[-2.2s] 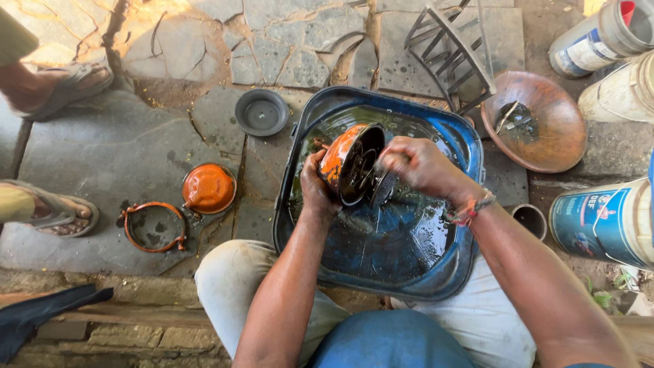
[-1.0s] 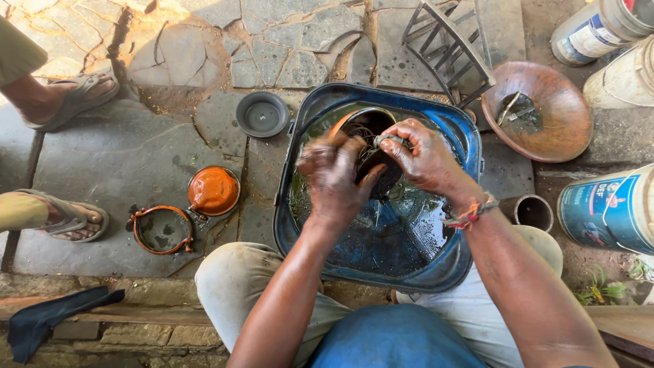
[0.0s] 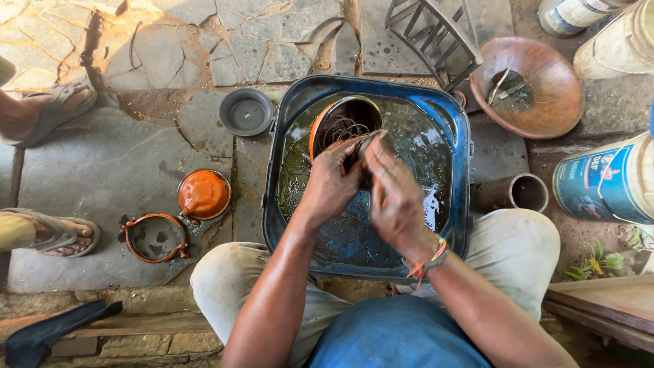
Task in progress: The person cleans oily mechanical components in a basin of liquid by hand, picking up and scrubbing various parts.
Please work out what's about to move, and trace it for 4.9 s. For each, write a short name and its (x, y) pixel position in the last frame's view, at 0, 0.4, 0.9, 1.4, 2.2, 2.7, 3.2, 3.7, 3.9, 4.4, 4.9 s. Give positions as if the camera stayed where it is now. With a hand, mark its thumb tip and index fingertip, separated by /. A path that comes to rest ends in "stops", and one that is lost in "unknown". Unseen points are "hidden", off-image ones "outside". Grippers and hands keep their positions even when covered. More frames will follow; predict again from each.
small dark scrubbing pad: hidden hidden (396, 155) (418, 154) hidden hidden hidden hidden (419, 156) (391, 104) (392, 189)
left hand: (365, 163)/(369, 137) (356, 170)/(369, 144) (347, 151)/(361, 141) (363, 163)/(361, 143) (365, 158)/(362, 139) (349, 142)/(357, 143) (347, 139)/(360, 148) (361, 150)/(361, 147) (361, 166)/(359, 151) (363, 170)/(358, 147) (362, 168)/(358, 145)
right hand: (375, 171)/(368, 148) (359, 183)/(363, 170) (387, 151)/(390, 148) (413, 153)/(413, 144) (399, 135)/(393, 129) (361, 154)/(364, 150) (364, 174)/(363, 166) (367, 182)/(367, 175) (414, 158)/(413, 152) (395, 117)/(395, 105) (398, 184)/(393, 177)

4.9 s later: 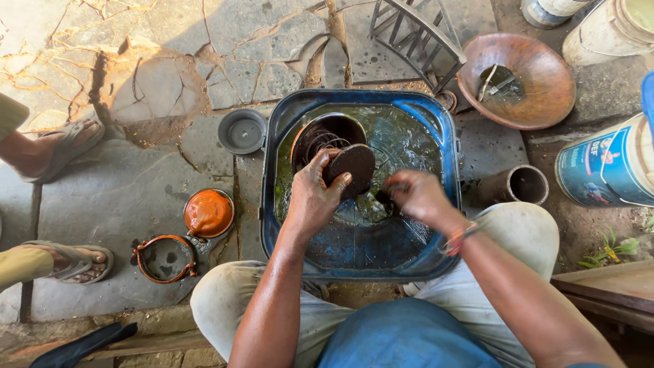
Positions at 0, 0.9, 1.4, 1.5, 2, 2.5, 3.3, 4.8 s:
orange metal housing with spring and black disc: (333, 153) (333, 154) (334, 156) (333, 156) (332, 153) (333, 150) (339, 152) (338, 190)
small dark scrubbing pad: (386, 194) (364, 129) hidden hidden hidden (354, 148) (379, 171) (373, 203)
left hand: (350, 177)/(345, 155) (347, 175)/(344, 152) (348, 175)/(340, 155) (347, 176)/(339, 156) (348, 176)/(342, 151) (349, 171)/(338, 171) (317, 149)/(297, 141) (310, 174)/(315, 170)
right hand: (391, 188)/(386, 182) (359, 135)/(351, 124) (372, 176)/(368, 162) (369, 178)/(361, 165) (354, 137)/(347, 135) (348, 154)/(342, 146) (379, 154)/(373, 143) (362, 207)/(367, 193)

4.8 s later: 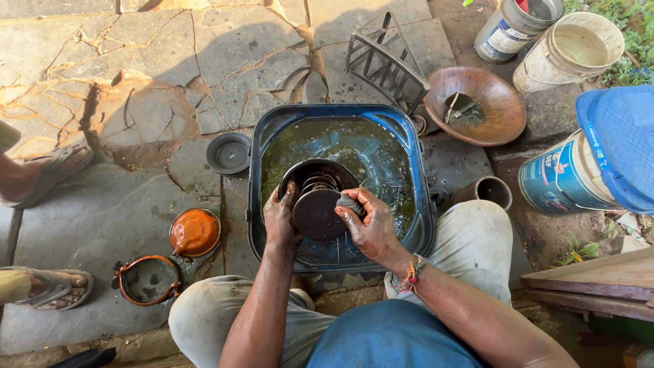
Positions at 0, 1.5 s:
orange metal housing with spring and black disc: (319, 198) (285, 177)
small dark scrubbing pad: (349, 204) (350, 175)
left hand: (291, 184)/(296, 181) (258, 185)/(269, 175)
right hand: (339, 209)/(343, 196) (349, 181)/(341, 168)

